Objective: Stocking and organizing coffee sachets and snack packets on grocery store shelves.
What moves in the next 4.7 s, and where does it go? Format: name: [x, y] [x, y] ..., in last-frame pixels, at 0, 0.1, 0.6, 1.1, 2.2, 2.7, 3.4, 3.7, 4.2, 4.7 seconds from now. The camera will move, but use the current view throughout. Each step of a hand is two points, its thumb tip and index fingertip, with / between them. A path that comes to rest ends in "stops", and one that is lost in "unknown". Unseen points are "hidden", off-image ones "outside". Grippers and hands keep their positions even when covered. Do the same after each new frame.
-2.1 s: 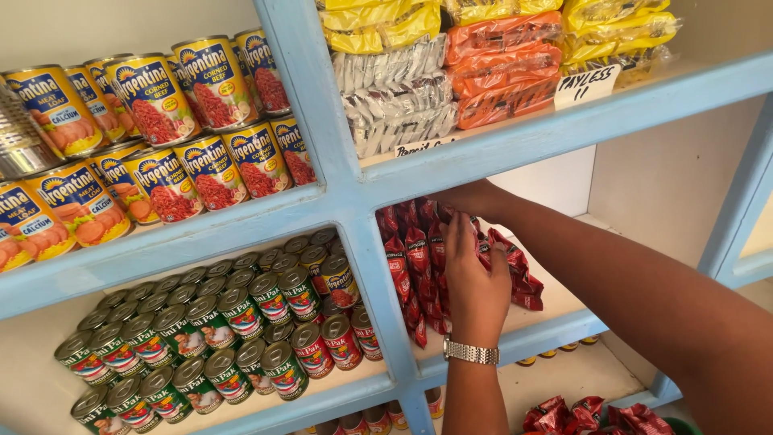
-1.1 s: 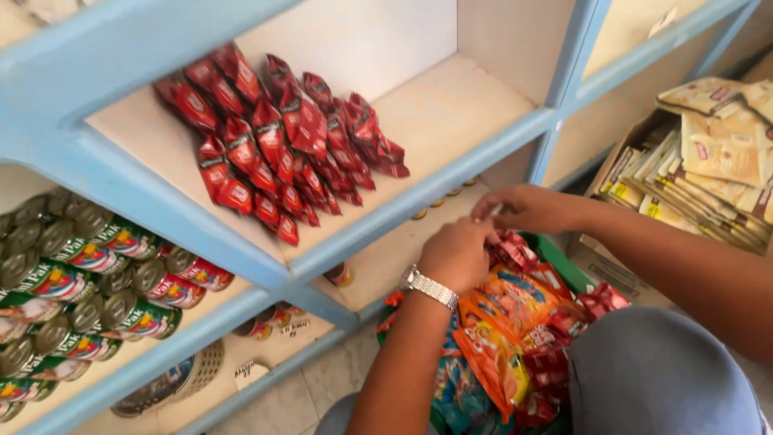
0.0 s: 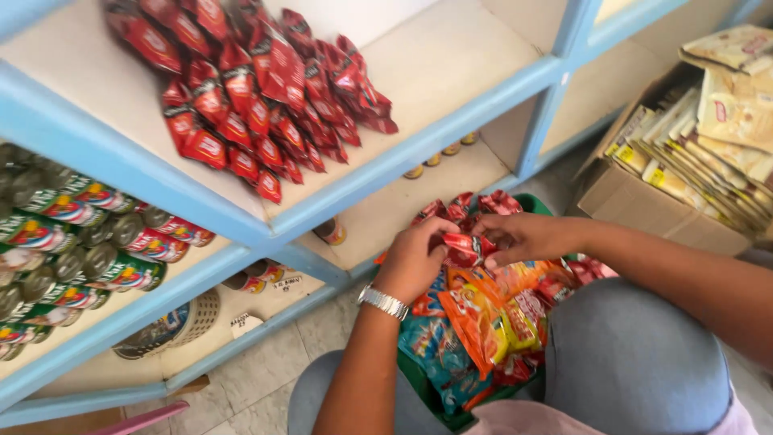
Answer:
red coffee sachet: [467, 249] [447, 228] [432, 235] [416, 232] [413, 232] [426, 206] [436, 200] [438, 186] [445, 182] [445, 195]
left hand: [446, 248]/[454, 232] [429, 233]/[432, 213] [414, 228]/[415, 213] [423, 240]/[407, 214] [409, 232]/[400, 213] [388, 222]/[393, 219] [416, 240]/[418, 221] [404, 217]/[392, 197] [425, 222]/[419, 210] [419, 233]/[411, 237]
right hand: [488, 267]/[474, 244] [473, 251]/[451, 222] [443, 226]/[438, 218] [447, 231]/[436, 224] [454, 207]/[456, 214] [471, 184]/[463, 183] [482, 160]/[472, 163] [488, 161]/[480, 148] [486, 162]/[487, 145] [485, 153]/[472, 163]

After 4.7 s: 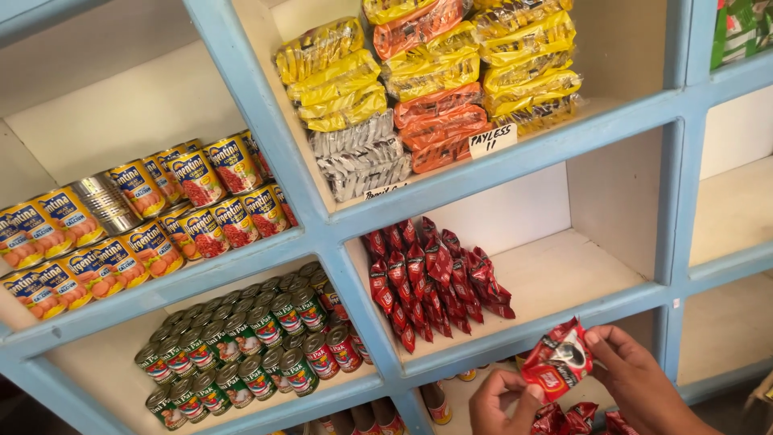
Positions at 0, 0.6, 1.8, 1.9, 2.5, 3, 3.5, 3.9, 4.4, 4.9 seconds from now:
red coffee sachet: [558, 359] [541, 345] [384, 250] [380, 245] [368, 245] [370, 244] [371, 240] [377, 245] stops
left hand: [534, 386]/[526, 390] [521, 369]/[515, 371] [406, 282]/[391, 264] [406, 283]/[386, 262] [414, 286]/[371, 263] [417, 281]/[374, 260] [419, 281]/[380, 260] [437, 291]/[426, 271] [511, 376]/[518, 359] [548, 400]/[555, 386]
right hand: [594, 334]/[583, 341] [592, 346]/[577, 331] [404, 264]/[406, 236] [398, 262]/[400, 236] [378, 249]/[378, 228] [378, 248]/[377, 224] [385, 244]/[386, 223] [428, 264]/[416, 252] [555, 377]/[545, 368] outside

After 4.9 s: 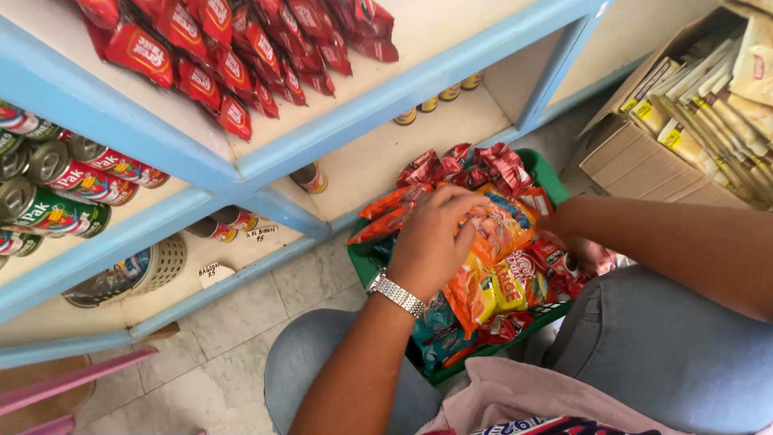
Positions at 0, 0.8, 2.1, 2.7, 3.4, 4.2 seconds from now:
red coffee sachet: [608, 260] [599, 235] [494, 143] [474, 178] [486, 189] [494, 149]
left hand: [475, 225]/[485, 206] [475, 221]/[488, 198] [485, 194]/[475, 167] [401, 153]/[418, 148] [394, 171]/[428, 165] [413, 164]/[428, 189]
right hand: [587, 259]/[549, 234] [615, 280]/[603, 253] [482, 132]/[478, 92] [483, 169]/[477, 153] [499, 157]/[485, 186] [514, 132]/[499, 169]

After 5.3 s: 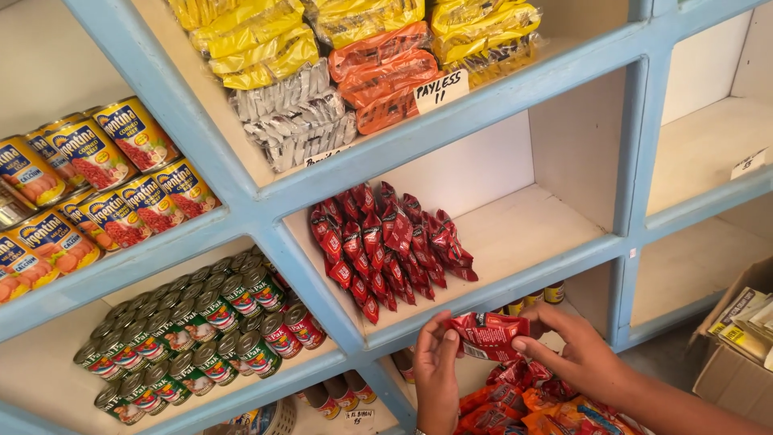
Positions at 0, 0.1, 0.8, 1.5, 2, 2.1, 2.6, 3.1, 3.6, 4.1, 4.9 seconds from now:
red coffee sachet: [488, 336] [487, 331] [476, 341] [482, 320] [473, 291] [462, 262] [364, 209] [341, 218] [349, 217] [347, 217] hidden
left hand: [451, 330]/[450, 314] [450, 330]/[455, 323] [438, 326]/[443, 318] [462, 331]/[435, 307] [474, 317]/[450, 286] [468, 305]/[437, 279] [400, 268]/[363, 238] [378, 269]/[345, 239] [376, 267]/[344, 240] [376, 265]/[348, 237] [471, 272]/[454, 251]
right hand: [518, 342]/[519, 325] [518, 342]/[517, 315] [517, 351]/[516, 341] [519, 336]/[504, 311] [496, 317]/[492, 282] [485, 294]/[483, 260] [384, 235]/[384, 205] [360, 233]/[356, 207] [357, 226]/[357, 202] [360, 226]/[355, 199] [473, 274]/[462, 246]

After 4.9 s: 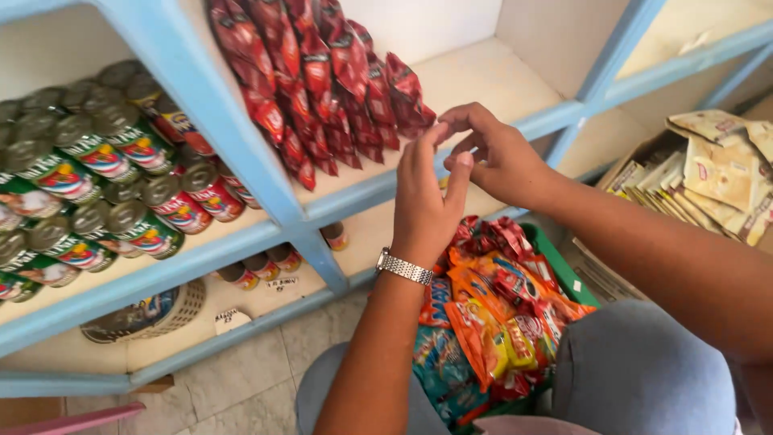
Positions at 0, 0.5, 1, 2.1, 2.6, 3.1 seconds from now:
red coffee sachet: [513, 284] [513, 284] [482, 252] [483, 228] [440, 208] [434, 207]
left hand: [465, 155]/[441, 127] [465, 245]/[464, 229] [458, 241]/[454, 221] [434, 200]/[453, 224] [395, 194]/[421, 210] [373, 196]/[403, 210]
right hand: [453, 160]/[444, 121] [500, 282]/[468, 261] [496, 279]/[481, 261] [509, 203]/[501, 225] [529, 194]/[517, 216] [613, 303]/[601, 300]

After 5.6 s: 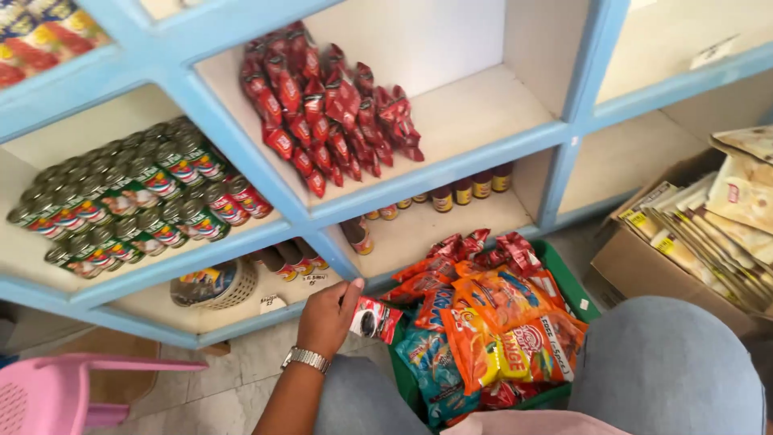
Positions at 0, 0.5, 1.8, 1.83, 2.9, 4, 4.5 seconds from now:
red coffee sachet: [376, 320] [395, 359] [328, 303] [328, 302] [337, 281] [346, 187] [359, 181]
left hand: [359, 282]/[352, 301] [385, 332]/[377, 337] [316, 272]/[312, 282] [314, 270]/[311, 282] [310, 255]/[313, 270] [336, 207]/[335, 216] [345, 211]/[343, 216]

